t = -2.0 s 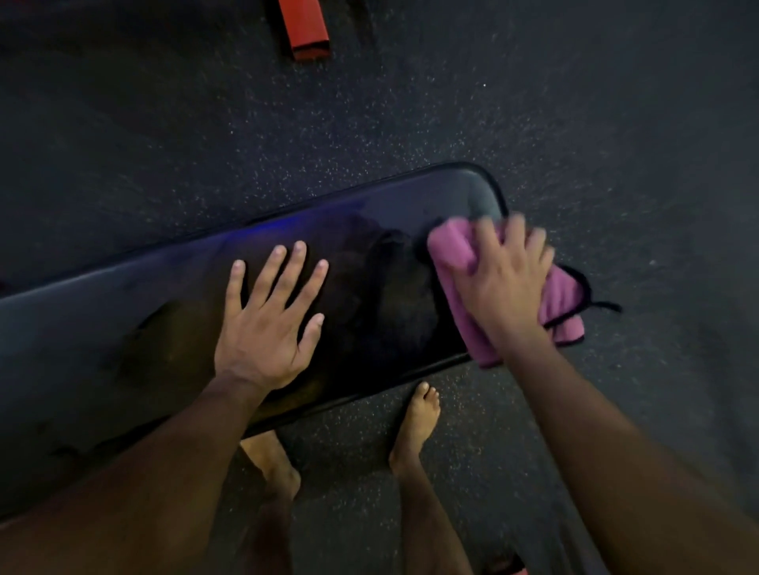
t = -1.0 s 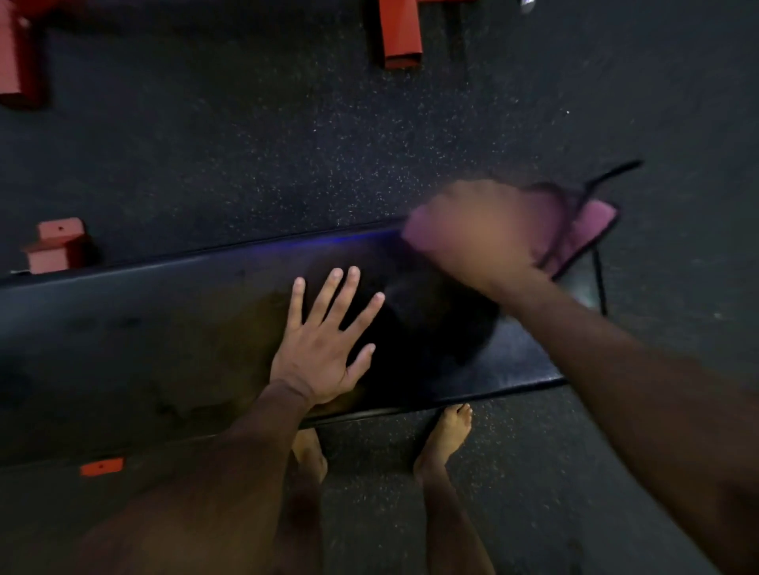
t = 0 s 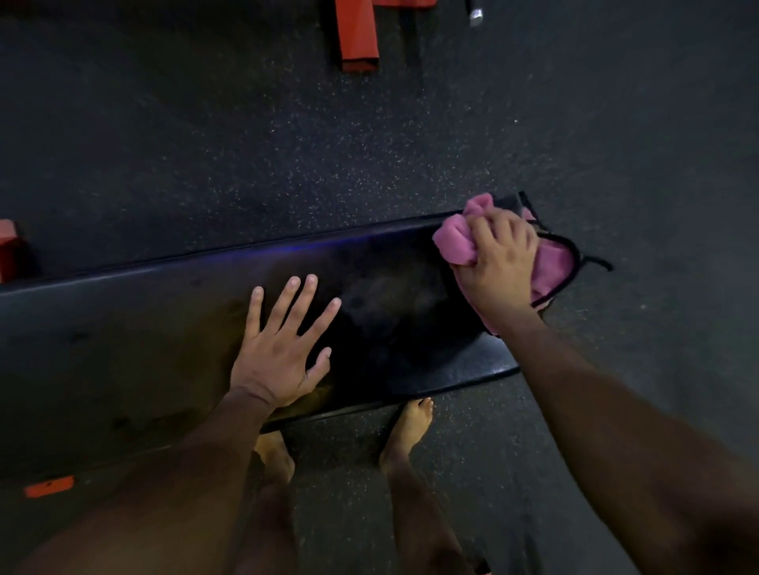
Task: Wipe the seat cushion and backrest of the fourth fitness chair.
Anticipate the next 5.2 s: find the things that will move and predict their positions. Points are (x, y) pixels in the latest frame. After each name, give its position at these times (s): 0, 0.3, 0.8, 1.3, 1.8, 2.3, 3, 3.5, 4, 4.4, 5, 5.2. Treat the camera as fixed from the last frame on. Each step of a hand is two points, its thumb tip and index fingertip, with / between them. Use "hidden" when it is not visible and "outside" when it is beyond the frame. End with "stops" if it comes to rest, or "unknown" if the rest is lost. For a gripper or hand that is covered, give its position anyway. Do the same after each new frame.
pink cleaning cloth with black trim: (504, 255) (538, 219) (446, 224) (506, 221) (468, 226) (355, 243) (383, 225) (253, 258) (443, 223) hidden hidden hidden
left hand: (325, 344)/(331, 293) (354, 300)/(312, 268) (385, 277)/(331, 264) (383, 282)/(330, 266) (375, 279)/(322, 266) (229, 309)/(174, 336) (231, 307)/(175, 334) (233, 308)/(177, 333) (223, 326)/(194, 327) unknown
right hand: (458, 252)/(474, 220) (497, 189)/(492, 171) (385, 212)/(393, 219) (475, 207)/(458, 203) (425, 219)/(405, 200) (329, 236)/(305, 225) (375, 216)/(360, 223) (227, 254)/(203, 245) (451, 203)/(377, 189) unknown

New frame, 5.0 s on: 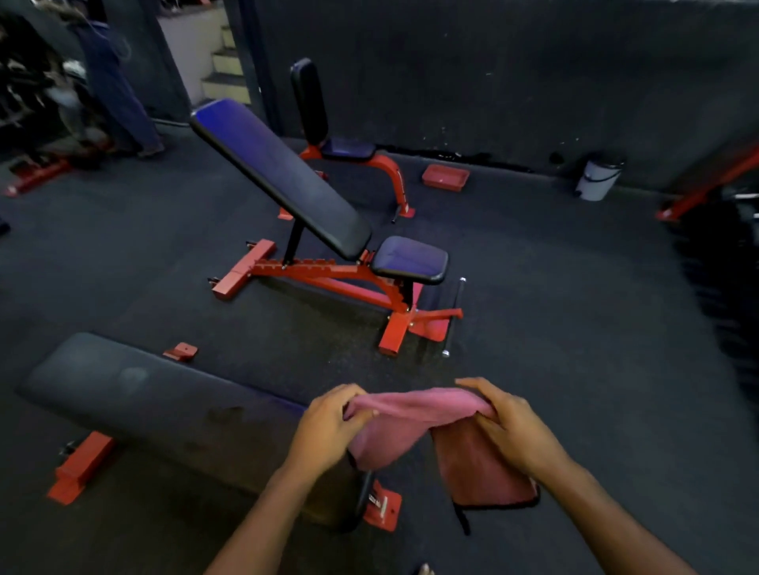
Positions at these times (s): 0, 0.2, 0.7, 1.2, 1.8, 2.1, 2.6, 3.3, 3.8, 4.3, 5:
pink cleaning cloth with black trim: (441, 433) (450, 436) (519, 349) (493, 276) (489, 204) (470, 188) (444, 162) (400, 144) (402, 135) (393, 163) (391, 117)
left hand: (372, 412)/(368, 408) (379, 406)/(373, 396) (448, 328)/(453, 302) (499, 271)/(498, 242) (479, 203)/(477, 196) (461, 182)/(459, 176) (421, 171)/(420, 166) (378, 139)/(370, 132) (384, 131)/(387, 134) (374, 153)/(374, 147) (356, 117)/(368, 107)
right hand: (475, 416)/(454, 389) (494, 411)/(480, 405) (563, 339)/(537, 327) (513, 260)/(498, 242) (492, 193)/(481, 189) (479, 178)/(481, 169) (452, 140)/(449, 143) (426, 125)/(424, 119) (411, 100)/(405, 113) (409, 145)/(405, 136) (416, 97)/(403, 107)

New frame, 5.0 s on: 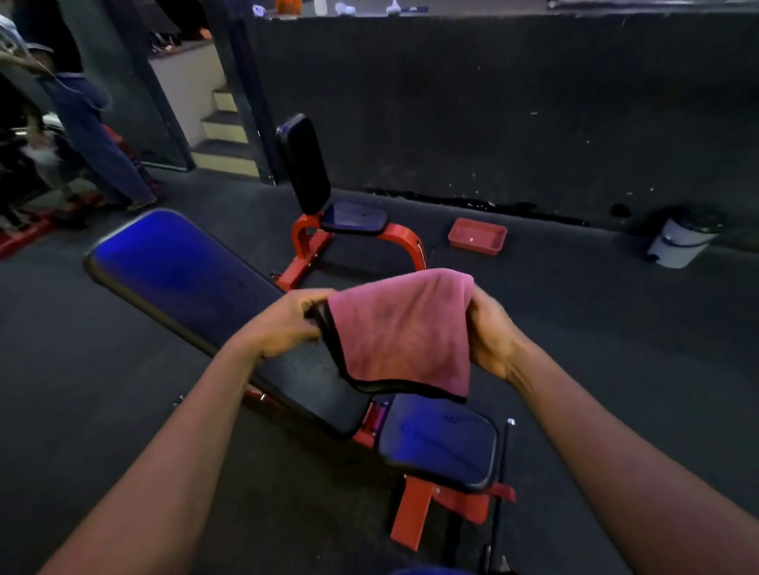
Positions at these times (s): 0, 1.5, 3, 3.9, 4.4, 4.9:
pink cleaning cloth with black trim: (401, 332) (495, 462) (507, 424) (480, 414) (438, 392) (444, 396)
left hand: (329, 333)/(352, 311) (451, 434)/(447, 407) (422, 420)/(403, 405) (417, 435)/(398, 415) stops
right hand: (454, 287)/(427, 306) (491, 439)/(500, 435) (486, 408)/(482, 396) (464, 409)/(454, 397) (423, 390)/(416, 383) (430, 389)/(420, 377)

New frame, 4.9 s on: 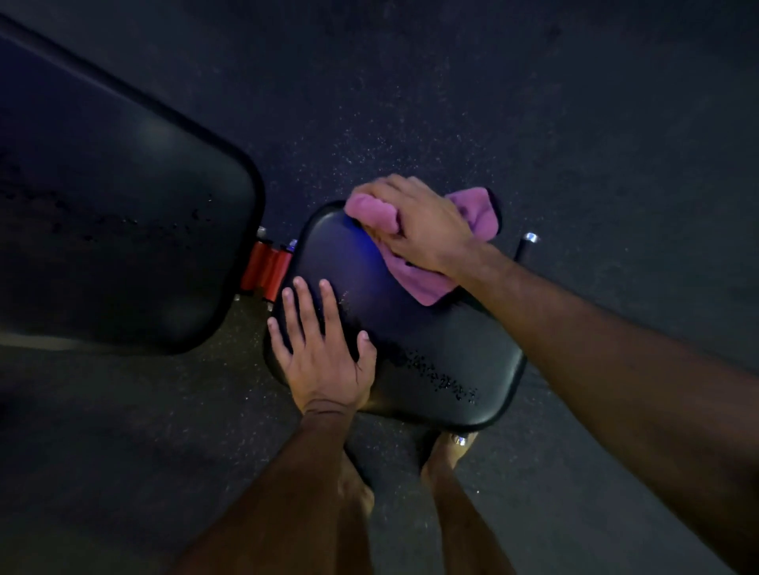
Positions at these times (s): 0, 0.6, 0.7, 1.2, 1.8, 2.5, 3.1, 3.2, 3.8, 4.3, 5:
pink cleaning cloth with black trim: (425, 243) (512, 369) (499, 358) (525, 377) (499, 363) (407, 318) (415, 330) (396, 384) (387, 288) (313, 363) (333, 316)
left hand: (356, 331)/(315, 285) (349, 330)/(316, 282) (342, 330)/(313, 280) (344, 329)/(325, 273) (344, 331)/(325, 273) (164, 295)/(154, 219) (176, 297)/(172, 219) (175, 296)/(170, 219) (182, 295)/(171, 218) (182, 298)/(168, 217) (173, 287)/(163, 216)
right hand: (390, 227)/(366, 191) (449, 353)/(471, 312) (448, 329)/(476, 289) (483, 348)/(491, 306) (453, 367)/(464, 311) (358, 290)/(376, 252) (378, 309)/(389, 267) (362, 365)/(366, 317) (342, 266)/(334, 223) (276, 380)/(257, 340) (292, 310)/(285, 271)

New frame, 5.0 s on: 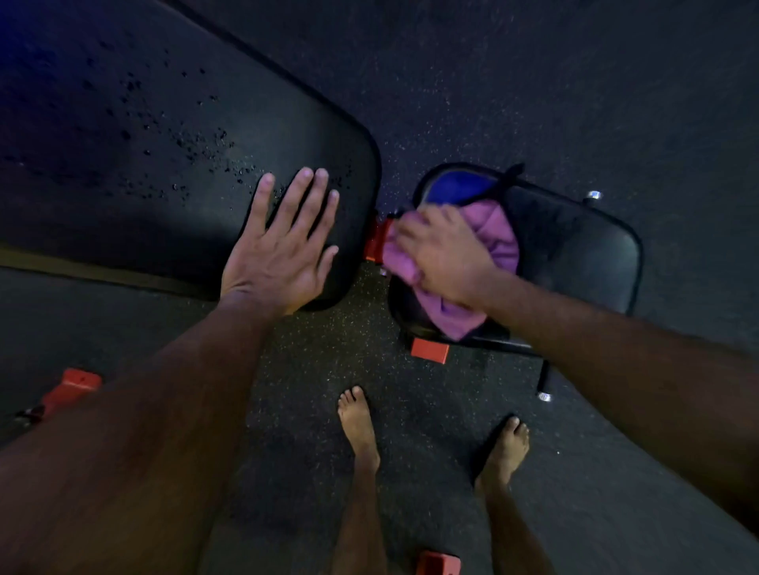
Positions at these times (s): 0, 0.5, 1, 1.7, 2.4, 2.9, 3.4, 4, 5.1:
pink cleaning cloth with black trim: (455, 266) (464, 186) (424, 283) (404, 353) (388, 332) (378, 318) (418, 391) (489, 348) (538, 353)
left hand: (337, 243)/(330, 180) (336, 242)/(327, 176) (335, 241)/(326, 178) (331, 242)/(324, 179) (300, 260)/(321, 200) (301, 260)/(324, 201) (302, 258)/(315, 202) (533, 283)/(566, 249) (521, 287)/(558, 249)
right hand: (417, 264)/(406, 231) (412, 182)/(430, 175) (389, 327)/(394, 306) (332, 375)/(353, 361) unknown

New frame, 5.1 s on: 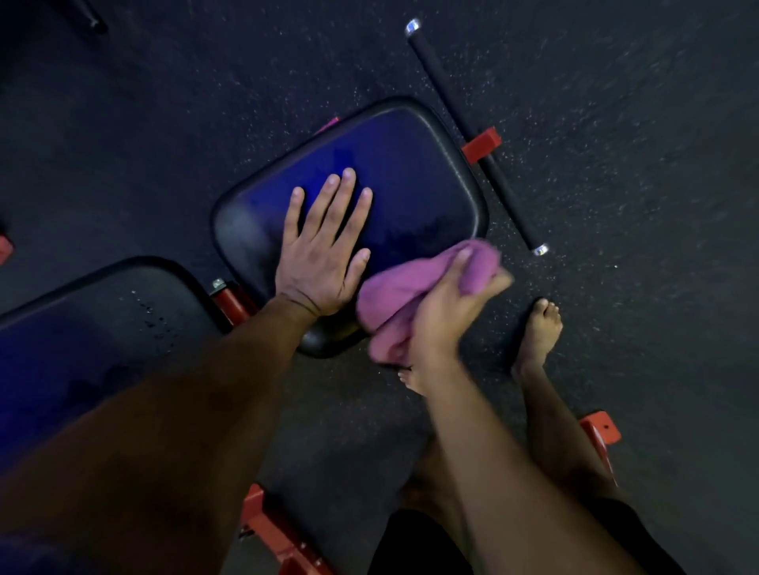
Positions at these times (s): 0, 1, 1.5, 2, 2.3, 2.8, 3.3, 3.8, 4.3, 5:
pink cleaning cloth with black trim: (415, 299) (432, 146) (618, 467) hidden hidden hidden hidden outside outside outside
left hand: (363, 246)/(357, 186) (364, 247)/(359, 188) (334, 397)/(305, 326) outside outside outside outside outside outside outside
right hand: (461, 254)/(471, 259) (377, 100)/(378, 75) (528, 408)/(514, 381) unknown

